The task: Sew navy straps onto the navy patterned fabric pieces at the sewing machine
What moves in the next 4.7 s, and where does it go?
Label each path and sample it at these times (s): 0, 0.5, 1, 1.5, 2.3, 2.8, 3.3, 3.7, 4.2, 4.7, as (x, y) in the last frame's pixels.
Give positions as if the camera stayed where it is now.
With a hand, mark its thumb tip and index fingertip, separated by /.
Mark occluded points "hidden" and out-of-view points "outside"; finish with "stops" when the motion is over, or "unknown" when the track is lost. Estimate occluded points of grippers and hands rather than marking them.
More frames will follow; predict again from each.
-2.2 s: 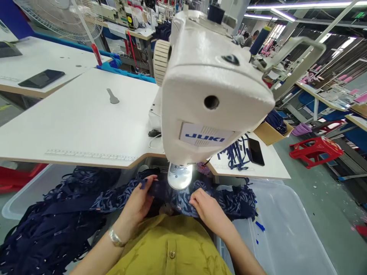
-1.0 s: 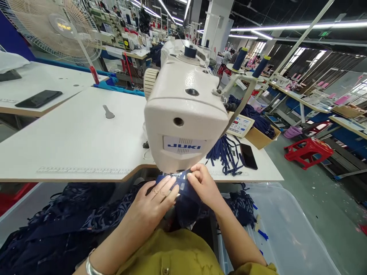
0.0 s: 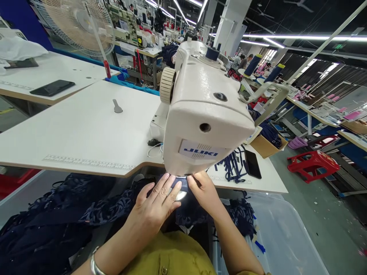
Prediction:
left hand: (179, 199)/(183, 182) (178, 200)/(178, 183) (179, 200)/(179, 184) (158, 197)/(163, 194) (165, 202)/(183, 189) (164, 200)/(181, 187) (158, 202)/(178, 185) (162, 200)/(183, 184) (166, 209)/(179, 202) (185, 236)/(186, 193)
right hand: (190, 177)/(184, 179) (189, 177)/(184, 181) (191, 182)/(191, 185) (202, 188)/(199, 190) (190, 175)/(191, 175) (190, 174)/(190, 176) (190, 172)/(189, 173) (224, 151)/(223, 153) (228, 153)/(225, 155) (215, 154)/(215, 153)

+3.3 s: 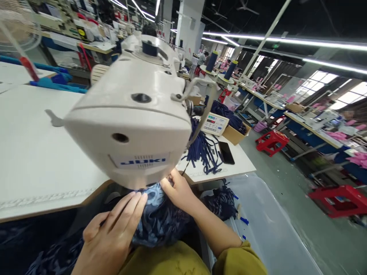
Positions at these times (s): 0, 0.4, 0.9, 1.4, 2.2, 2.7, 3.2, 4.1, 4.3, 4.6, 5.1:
navy patterned fabric piece: (159, 217) (166, 216) (164, 221) (162, 218) (152, 230) (161, 218) (161, 216) (164, 211) (165, 211) (167, 209) (169, 208)
navy strap: hidden hidden hidden (192, 151) (171, 186) (167, 183) (169, 181) (158, 189) stops
left hand: (126, 225)/(148, 198) (131, 221)/(152, 196) (135, 230)/(153, 216) (162, 251)/(158, 204) (132, 228)/(155, 209) (145, 223)/(161, 209) (141, 229)/(160, 211) (156, 215)/(162, 200) (157, 211)/(160, 196) (158, 209)/(160, 194) (161, 207)/(159, 193)
right hand: (163, 179)/(163, 180) (198, 148)/(198, 150) (202, 149)/(200, 151) (191, 153)/(191, 152) (174, 172)/(176, 175) (160, 185)/(163, 182) (160, 184)/(159, 189) (162, 179)/(162, 182) (161, 178)/(158, 181) (160, 177)/(155, 182) (159, 176)/(150, 178)

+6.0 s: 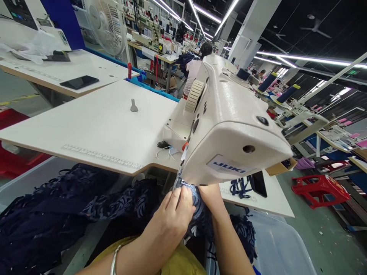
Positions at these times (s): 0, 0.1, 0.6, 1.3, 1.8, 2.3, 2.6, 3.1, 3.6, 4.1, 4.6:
navy patterned fabric piece: (198, 209) (198, 209) (199, 210) (200, 210) (200, 210) (197, 211) (187, 211) (186, 214) (186, 217) (189, 237) (186, 235)
navy strap: (189, 185) (189, 185) (192, 185) hidden hidden (190, 185) (189, 187) (209, 195) (201, 202) (192, 211) (191, 215)
left hand: (193, 204)/(191, 189) (192, 205)/(192, 190) (192, 206)/(196, 194) (194, 203)/(197, 191) (193, 203)/(195, 191) (190, 207)/(195, 196) (168, 204)/(164, 197) unknown
right hand: (194, 176)/(189, 172) (194, 176)/(191, 169) (196, 175)/(189, 170) (196, 172)/(189, 166) (195, 173)/(191, 165) (193, 172)/(190, 164) (194, 175)/(189, 170) (264, 183)/(263, 189) (235, 197)/(232, 199) (193, 215)/(192, 211) (194, 217)/(190, 214)

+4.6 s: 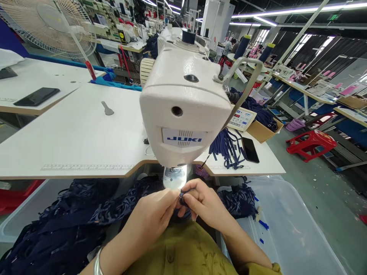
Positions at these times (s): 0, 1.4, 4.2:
navy patterned fabric piece: (181, 213) (177, 207) (185, 189)
navy strap: (182, 196) (198, 196) (182, 174)
left hand: (175, 201)/(177, 207) (178, 200)/(178, 204) (178, 188)/(184, 176)
right hand: (184, 197)/(181, 196) (185, 197)/(185, 198) (183, 161)/(177, 164)

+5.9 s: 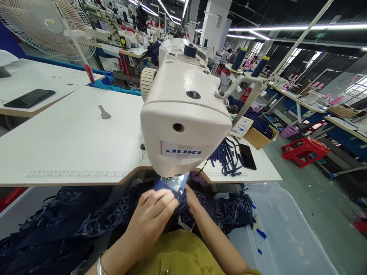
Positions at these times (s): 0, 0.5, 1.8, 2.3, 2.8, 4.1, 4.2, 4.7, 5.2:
navy patterned fabric piece: (179, 202) (154, 223) (179, 212) (172, 224) (177, 209) (185, 203) stops
left hand: (170, 206)/(181, 202) (109, 198)/(110, 195) (177, 217)/(179, 219) (168, 207)/(165, 210) (165, 205)/(181, 194) (164, 196)/(176, 183) (164, 196)/(176, 183) (162, 195)/(173, 183) (167, 196)/(177, 183)

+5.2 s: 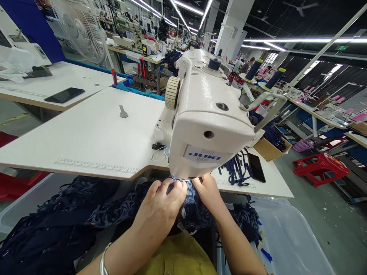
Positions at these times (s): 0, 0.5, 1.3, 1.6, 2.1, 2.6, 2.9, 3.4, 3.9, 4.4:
navy patterned fabric piece: (192, 206) (189, 206) (190, 207) (190, 206) (189, 204) (189, 205) (189, 205) (192, 224) (191, 230) (186, 215)
left hand: (177, 196)/(186, 185) (173, 204)/(188, 192) (176, 202)/(185, 186) (176, 201)/(186, 187) (171, 200)/(183, 187) (174, 199)/(186, 188) (175, 199)/(187, 188) (175, 233)/(179, 207) (186, 215)/(181, 217) (181, 194)/(183, 184)
right hand: (194, 175)/(194, 180) (192, 180)/(193, 179) (194, 178)/(192, 175) (194, 178)/(191, 173) (195, 178)/(191, 175) (196, 176)/(194, 175) (196, 175)/(195, 176) (200, 200)/(197, 202) (219, 159)/(218, 159) (216, 157)/(217, 156)

